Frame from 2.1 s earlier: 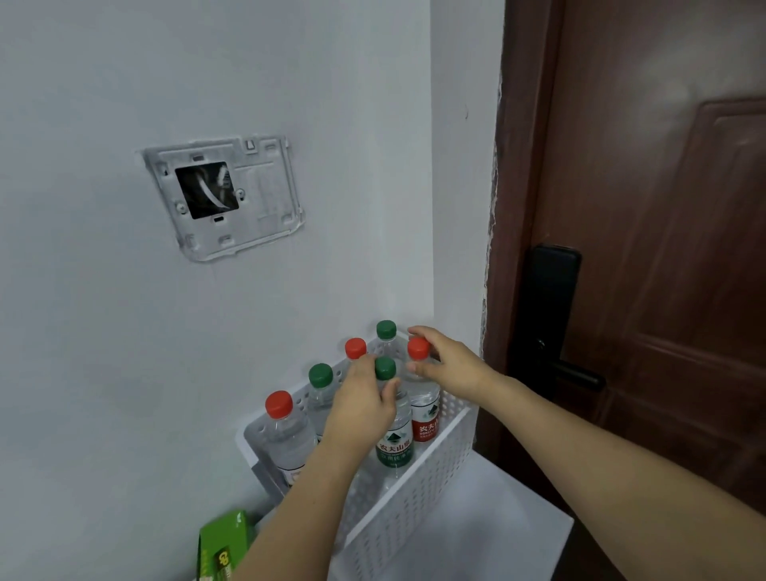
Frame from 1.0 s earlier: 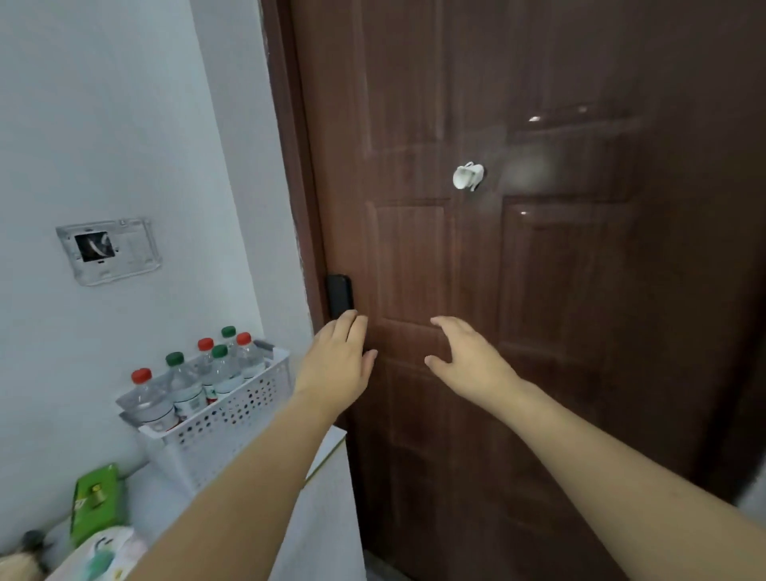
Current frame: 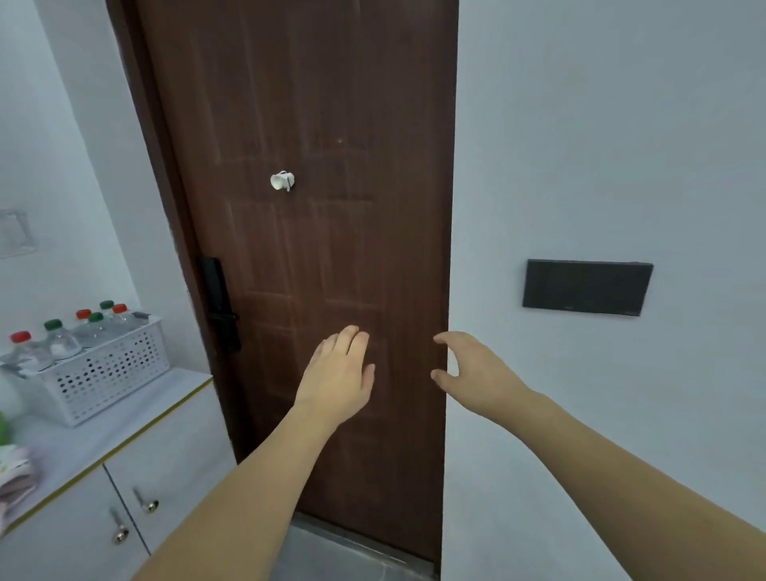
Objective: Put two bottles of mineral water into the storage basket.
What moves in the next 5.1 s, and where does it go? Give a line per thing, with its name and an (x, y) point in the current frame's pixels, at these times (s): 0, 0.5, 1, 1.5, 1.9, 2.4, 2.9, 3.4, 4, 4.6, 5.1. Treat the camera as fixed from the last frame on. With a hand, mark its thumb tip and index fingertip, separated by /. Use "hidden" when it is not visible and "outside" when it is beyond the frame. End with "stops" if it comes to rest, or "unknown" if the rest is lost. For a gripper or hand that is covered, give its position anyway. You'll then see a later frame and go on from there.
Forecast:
left hand: (371, 362)/(364, 331) (585, 392)/(562, 351) outside outside outside outside outside unknown
right hand: (432, 368)/(434, 332) (712, 440)/(695, 384) outside outside outside outside outside outside outside unknown

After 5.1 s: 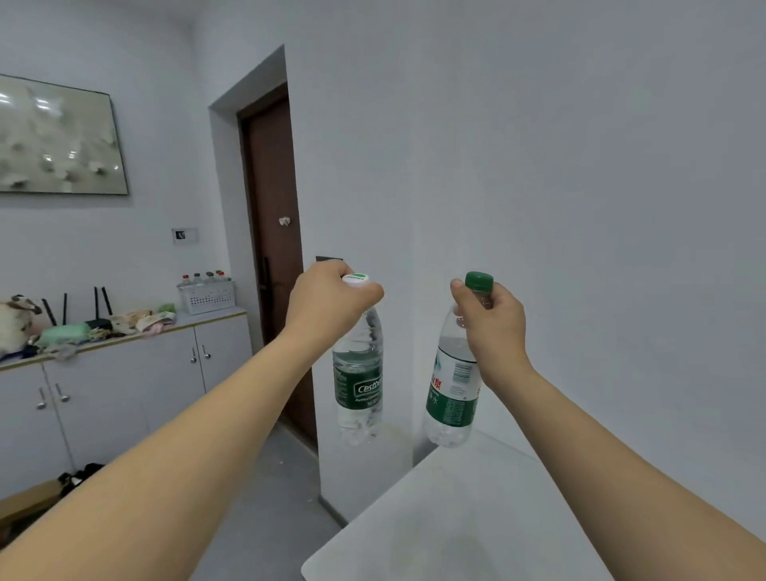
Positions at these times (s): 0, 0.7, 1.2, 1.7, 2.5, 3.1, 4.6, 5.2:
white-capped water bottle with dark green label: (358, 369) (245, 333) (218, 298) (183, 281) (184, 270) (190, 255) (189, 284) (189, 283)
green-capped water bottle with green and white label: (456, 369) (313, 322) (266, 294) (221, 282) (223, 278) (219, 263) (204, 292) (202, 290)
left hand: (368, 290)/(349, 300) (263, 287)/(250, 293) (227, 264)/(218, 271) (190, 254)/(183, 259) (186, 250)/(178, 255) (182, 240)/(178, 245) (193, 282)/(191, 276) (191, 279)/(189, 277)
right hand: (455, 282)/(457, 295) (306, 268)/(309, 274) (258, 251)/(261, 256) (210, 249)/(214, 252) (211, 254)/(215, 253) (215, 244)/(218, 243) (196, 277)/(198, 276) (198, 273)/(201, 271)

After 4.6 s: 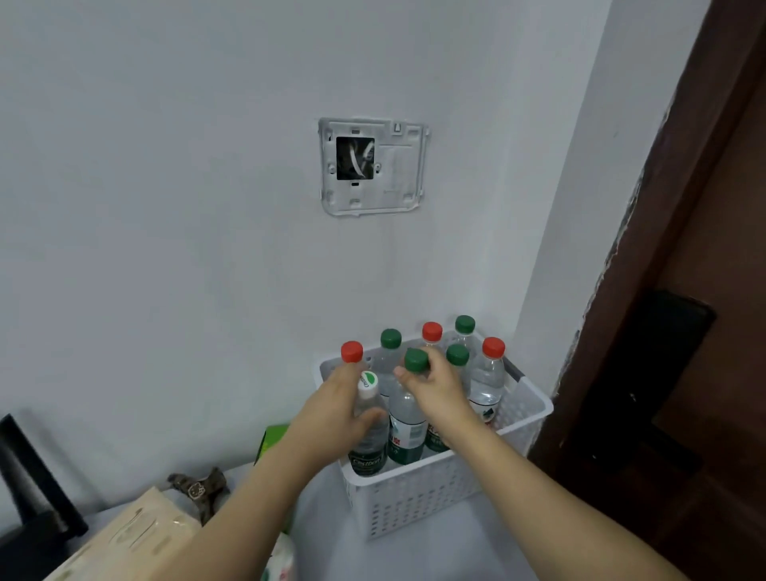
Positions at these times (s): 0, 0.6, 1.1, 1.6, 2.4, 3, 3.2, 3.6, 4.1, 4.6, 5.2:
green-capped water bottle with green and white label: (408, 413) (407, 413) (403, 379) (403, 379) hidden hidden hidden hidden hidden hidden hidden
left hand: (384, 407)/(375, 364) (377, 396)/(368, 373) (602, 382)/(583, 312) unknown
right hand: (393, 368)/(402, 363) (412, 373)/(420, 350) (730, 433)/(739, 364) unknown

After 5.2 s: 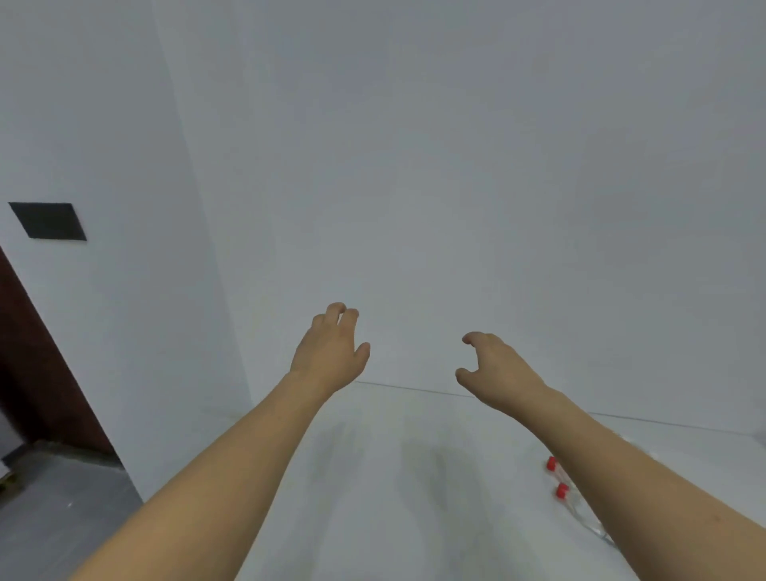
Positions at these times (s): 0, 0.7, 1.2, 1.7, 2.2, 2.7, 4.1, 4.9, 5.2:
red-capped water bottle with red picture label: (590, 517) (590, 517) (590, 517) (588, 538) (565, 541) (494, 455) outside outside outside
red-capped water bottle with red label: (569, 478) (569, 478) (569, 478) (589, 499) (570, 491) (549, 449) outside outside outside
left hand: (365, 340)/(353, 311) (509, 396)/(481, 382) (571, 479)/(565, 494) (538, 491)/(543, 511) (517, 481)/(520, 498) (478, 404)/(474, 405) outside outside outside
right hand: (462, 366)/(466, 333) (623, 414)/(617, 386) (613, 484)/(602, 469) (593, 508)/(584, 478) (551, 493)/(555, 477) (533, 436)/(536, 417) outside outside outside

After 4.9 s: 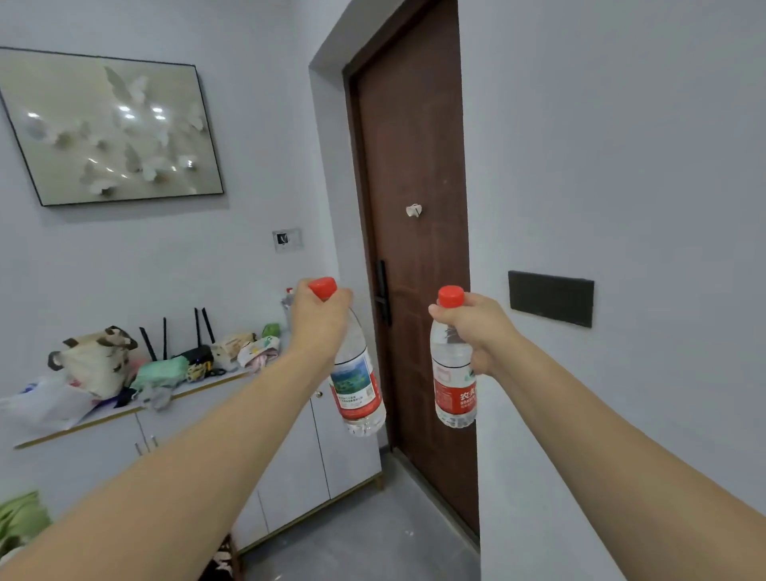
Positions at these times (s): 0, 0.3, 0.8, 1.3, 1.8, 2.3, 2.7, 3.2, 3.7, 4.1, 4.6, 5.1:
red-capped water bottle with red picture label: (351, 365) (339, 330) (329, 287) (332, 270) (311, 265) (314, 282) (317, 287) (321, 295) stops
red-capped water bottle with red label: (454, 362) (414, 332) (362, 284) (358, 262) (335, 255) (332, 275) (334, 287) stops
left hand: (347, 284)/(331, 278) (338, 277)/(323, 276) (325, 254)/(313, 256) (321, 251)/(315, 251) (299, 251)/(290, 252) (309, 267)/(303, 270) (317, 276)/(313, 277) (327, 293)/(324, 291) (328, 293)/(327, 290) (326, 290)/(320, 284) (366, 269)/(366, 262) (385, 270)/(389, 261)
right hand: (427, 307)/(436, 301) (397, 294)/(401, 291) (356, 258)/(359, 258) (354, 243)/(356, 242) (334, 240)/(336, 241) (327, 263)/(329, 263) (329, 279)/(331, 278) (330, 286)/(331, 287) (329, 285)/(330, 287) (345, 287)/(348, 283) (386, 274)/(394, 267) (405, 279)/(419, 271)

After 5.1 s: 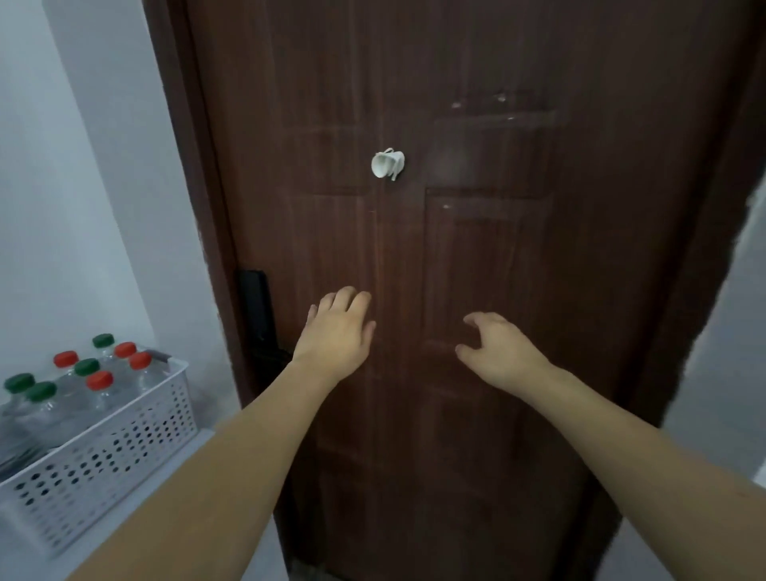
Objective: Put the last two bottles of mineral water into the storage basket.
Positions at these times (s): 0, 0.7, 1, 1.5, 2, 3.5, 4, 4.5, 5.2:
left hand: (371, 320)/(365, 293) (702, 491)/(665, 415) outside unknown
right hand: (456, 345)/(466, 314) outside outside unknown

